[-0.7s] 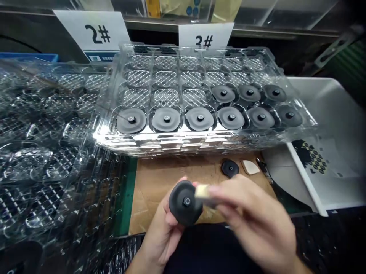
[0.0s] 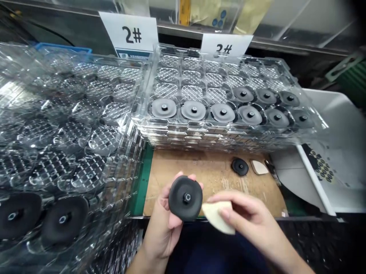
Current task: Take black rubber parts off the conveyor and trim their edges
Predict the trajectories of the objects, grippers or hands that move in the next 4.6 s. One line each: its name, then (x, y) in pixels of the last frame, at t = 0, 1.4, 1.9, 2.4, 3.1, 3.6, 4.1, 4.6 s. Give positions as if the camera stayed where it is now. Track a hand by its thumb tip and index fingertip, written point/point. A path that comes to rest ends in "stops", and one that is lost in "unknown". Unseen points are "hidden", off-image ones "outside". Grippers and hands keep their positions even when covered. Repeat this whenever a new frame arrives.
black rubber disc part: (186, 198) (185, 208) (194, 210) (197, 206) (199, 190) (198, 206) (202, 203) (204, 193)
cream wedge sponge: (219, 215) (210, 194) (202, 191) (189, 186) (189, 204) (213, 210) (197, 219) (215, 203)
left hand: (181, 219)/(180, 176) (179, 220)/(184, 183) (189, 223)/(191, 191) (189, 211)/(192, 183) (196, 209)/(195, 183) (195, 225)/(192, 184) (208, 220)/(214, 199) (194, 196)/(199, 177)
right hand: (221, 214)/(212, 208) (213, 190)/(207, 185) (203, 196)/(189, 192) (211, 192)/(194, 191) (216, 212)/(201, 197) (220, 216)/(205, 210) (222, 227)/(199, 231) (219, 198)/(212, 196)

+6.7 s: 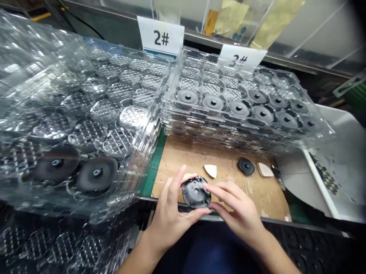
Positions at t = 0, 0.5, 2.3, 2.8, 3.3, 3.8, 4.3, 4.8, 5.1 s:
black rubber disc part: (196, 193) (97, 242) stops
black rubber disc part: hidden hidden (343, 223) (281, 201) (243, 188) (210, 168) (207, 159) (219, 155) (219, 156)
cream wedge sponge: (210, 170) (210, 170) (210, 170) (210, 170) (210, 170) (208, 164) (214, 165) (224, 167) (218, 163)
left hand: (200, 211)/(184, 170) (86, 259)/(94, 252) unknown
right hand: (214, 202)/(206, 189) (182, 227)/(179, 222) (355, 242)/(302, 202) unknown

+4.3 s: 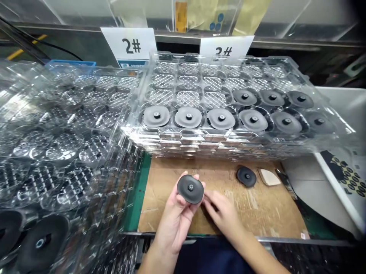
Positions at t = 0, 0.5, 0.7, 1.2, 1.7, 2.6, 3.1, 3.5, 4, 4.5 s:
black rubber disc part: (190, 189) (204, 183) (203, 186) (208, 198) (209, 234) (200, 223) (191, 224) (178, 210) (171, 202) (175, 206)
cream wedge sponge: (205, 188) (211, 200) (202, 196) (218, 195) (215, 210) (210, 249) (185, 198) (189, 228) (209, 204) (182, 224)
left hand: (181, 194)/(187, 176) (206, 187)/(204, 172) (207, 188)/(201, 173) (205, 214)/(201, 179) (208, 243)/(206, 200) (203, 230)/(195, 198) (193, 227)/(187, 192) (181, 220)/(171, 189) (168, 213)/(164, 183) (176, 214)/(164, 187)
right hand: (206, 196)/(200, 188) (211, 190)/(199, 184) (212, 195)/(199, 188) (226, 200)/(214, 192) (216, 241)/(192, 240) (209, 246)/(191, 237) (198, 223)/(184, 205) (202, 236)/(186, 224) (212, 206)/(203, 199) (196, 224)/(181, 215)

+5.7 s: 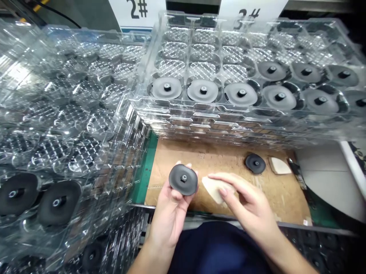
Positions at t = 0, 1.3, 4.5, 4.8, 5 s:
black rubber disc part: (184, 180) (195, 184) (196, 218) (202, 228) (204, 232)
cream wedge sponge: (215, 189) (228, 213) hidden (217, 263) (216, 234)
left hand: (181, 189)/(179, 165) (187, 191)/(190, 167) (194, 235)/(186, 190) unknown
right hand: (215, 193)/(205, 182) (232, 210)/(221, 209) (214, 200)/(205, 196) (231, 270)/(204, 251) (223, 245)/(201, 225)

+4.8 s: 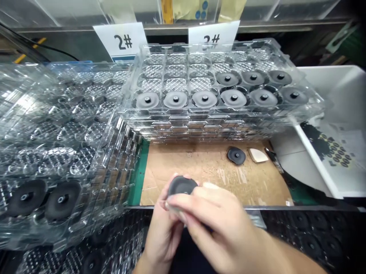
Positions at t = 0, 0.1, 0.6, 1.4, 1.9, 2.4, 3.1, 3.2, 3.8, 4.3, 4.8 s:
black rubber disc part: (178, 203) (180, 205) (186, 194) (194, 219) (185, 192) (190, 199) (187, 194) (186, 195) (178, 194) (177, 202) (180, 196)
cream wedge sponge: (176, 211) (179, 196) (188, 206) (186, 196) (208, 222) (194, 191) (193, 186) (193, 185) (210, 199) (193, 195) (216, 192)
right hand: (186, 214)/(168, 204) (183, 202)/(169, 192) (203, 204)/(182, 208) (209, 199)/(189, 192) (207, 211)/(194, 210) (209, 201)/(197, 186) (216, 193)/(196, 192) (216, 190)/(194, 190) (215, 194)/(207, 190) (197, 195)/(181, 190) (220, 190)/(211, 184)

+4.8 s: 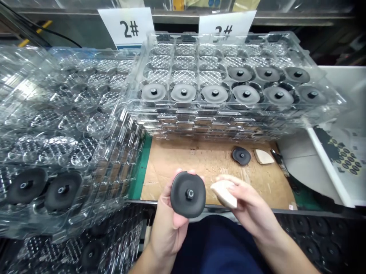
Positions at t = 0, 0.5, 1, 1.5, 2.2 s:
black rubber disc part: (188, 195) (184, 198) (209, 209) (205, 210) (203, 210)
cream wedge sponge: (224, 193) (191, 221) (207, 182) (189, 186) (204, 180)
left hand: (186, 217)/(178, 175) (185, 216)/(182, 178) (202, 230)/(202, 180) (198, 219)/(207, 187) (209, 241)/(181, 181)
right hand: (228, 191)/(218, 185) (192, 217)/(173, 213) (225, 205)/(208, 191) (211, 192)/(191, 190) (218, 190)/(211, 187)

